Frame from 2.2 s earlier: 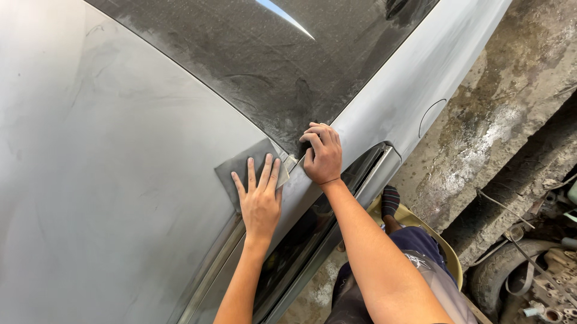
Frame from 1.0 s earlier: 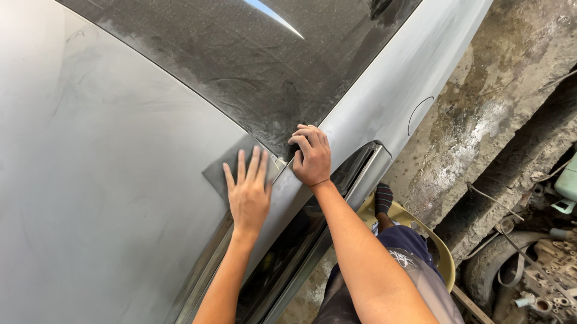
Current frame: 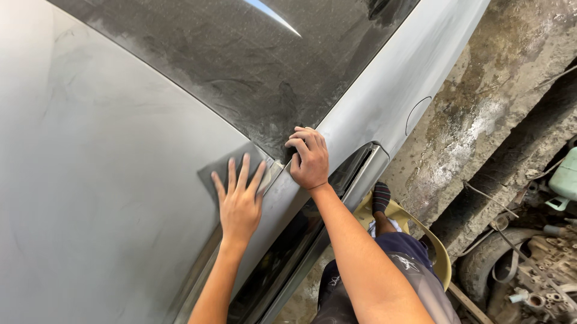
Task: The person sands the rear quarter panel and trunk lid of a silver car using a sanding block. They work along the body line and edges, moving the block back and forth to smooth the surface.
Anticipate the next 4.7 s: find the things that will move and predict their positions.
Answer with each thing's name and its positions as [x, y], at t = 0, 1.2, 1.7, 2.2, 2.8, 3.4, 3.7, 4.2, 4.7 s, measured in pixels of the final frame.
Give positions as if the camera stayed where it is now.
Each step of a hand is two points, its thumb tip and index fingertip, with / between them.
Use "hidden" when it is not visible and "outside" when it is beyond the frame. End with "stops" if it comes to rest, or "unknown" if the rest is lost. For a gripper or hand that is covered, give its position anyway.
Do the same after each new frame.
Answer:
dark gray sandpaper pad: [235, 176] [245, 163] [214, 208] [171, 254] [199, 226] [215, 197] [188, 257] [178, 250] [189, 234]
left hand: [261, 192]/[262, 165] [278, 173]/[272, 144] [238, 201]/[223, 179] [199, 239]/[172, 243] [180, 295]/[175, 293] [178, 321]/[164, 315] stops
right hand: [297, 149]/[288, 142] [299, 141]/[289, 135] [286, 130]/[275, 124] [232, 184]/[197, 174] [224, 224]/[188, 236] [243, 197]/[209, 208] [217, 255]/[188, 267] [207, 246]/[177, 263] [218, 237]/[189, 249]

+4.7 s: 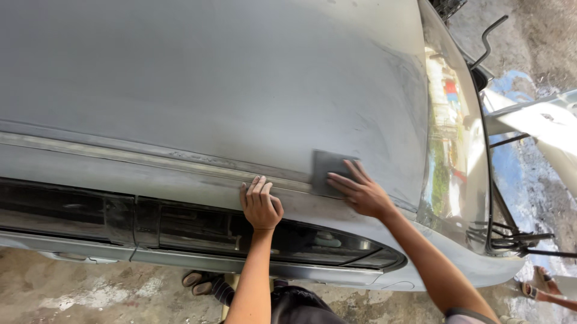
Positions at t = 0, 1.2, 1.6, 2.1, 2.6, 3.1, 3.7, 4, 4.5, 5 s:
dark gray sandpaper pad: [335, 175] [278, 156] [308, 164] [292, 164] [293, 162] [285, 165] [290, 166] [316, 170] [292, 164] [293, 163]
left hand: [269, 187]/[270, 175] [254, 177]/[247, 162] [254, 178]/[250, 163] [250, 180]/[250, 171] stops
right hand: [334, 197]/[320, 177] [285, 180]/[271, 161] [305, 191]/[298, 168] [294, 189]/[283, 169] [295, 188]/[285, 168] [288, 188]/[276, 170] [291, 190]/[281, 170] [313, 193]/[301, 173] [286, 186]/[275, 165] [293, 187]/[281, 169]

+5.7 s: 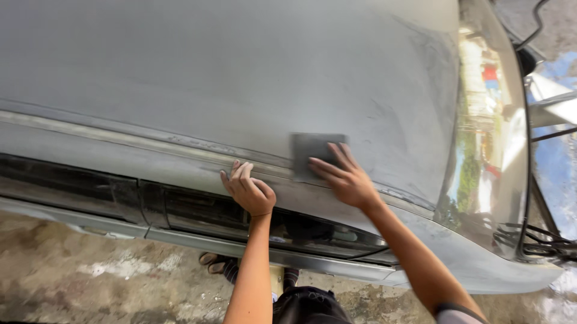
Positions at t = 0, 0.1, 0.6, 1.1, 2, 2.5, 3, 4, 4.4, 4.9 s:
dark gray sandpaper pad: [319, 157] [336, 162] [333, 161] [328, 157] [322, 156] [327, 156] [324, 156] [325, 164] [311, 163] [323, 165]
right hand: [326, 178]/[307, 162] [337, 181]/[321, 165] [329, 184]/[317, 166] [334, 180]/[317, 165] [325, 182]/[312, 163] [330, 180]/[319, 162] [329, 183]/[319, 164] [324, 185]/[314, 172] [317, 191]/[305, 175] [319, 185]/[308, 169]

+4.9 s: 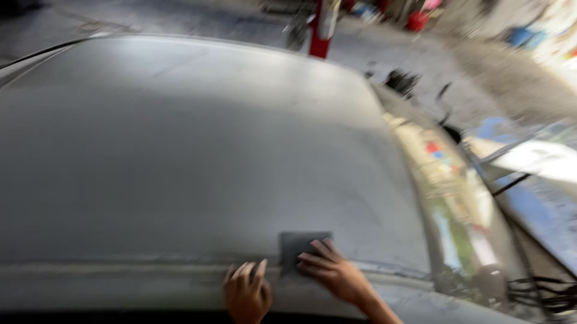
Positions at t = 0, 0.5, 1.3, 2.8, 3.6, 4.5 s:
dark gray sandpaper pad: [306, 254] [299, 250] [303, 247] [320, 254] [292, 248] [296, 252]
left hand: [260, 272]/[264, 257] [251, 279]/[255, 261] [247, 274]/[246, 257] [241, 273]/[239, 253] [241, 274]/[240, 255] [241, 276]/[240, 260]
right hand: [307, 276]/[292, 262] [299, 276]/[285, 257] [304, 270]/[288, 252] [312, 279]/[299, 259] [301, 270]/[284, 253] [305, 276]/[289, 258]

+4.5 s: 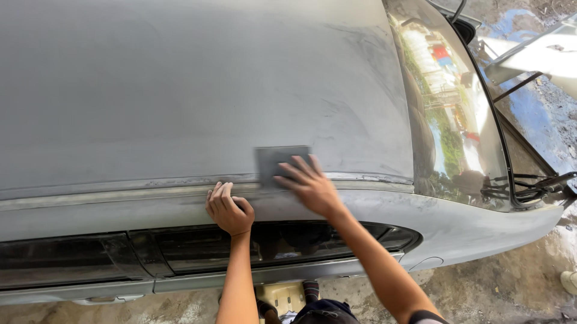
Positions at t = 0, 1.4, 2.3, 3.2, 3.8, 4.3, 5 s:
dark gray sandpaper pad: [284, 167] [357, 169] [260, 175] [293, 171] [302, 166] [280, 168] [285, 169]
left hand: [232, 192]/[228, 178] [231, 196]/[230, 179] [229, 194]/[227, 179] [233, 188]/[232, 173] [250, 185]/[241, 174] [254, 191]/[244, 176] [257, 193]/[239, 179]
right hand: [294, 188]/[277, 174] [349, 190]/[346, 173] [283, 200]/[265, 181] [297, 191]/[285, 175] [303, 190]/[293, 174] [284, 194]/[268, 175] [287, 192]/[271, 176]

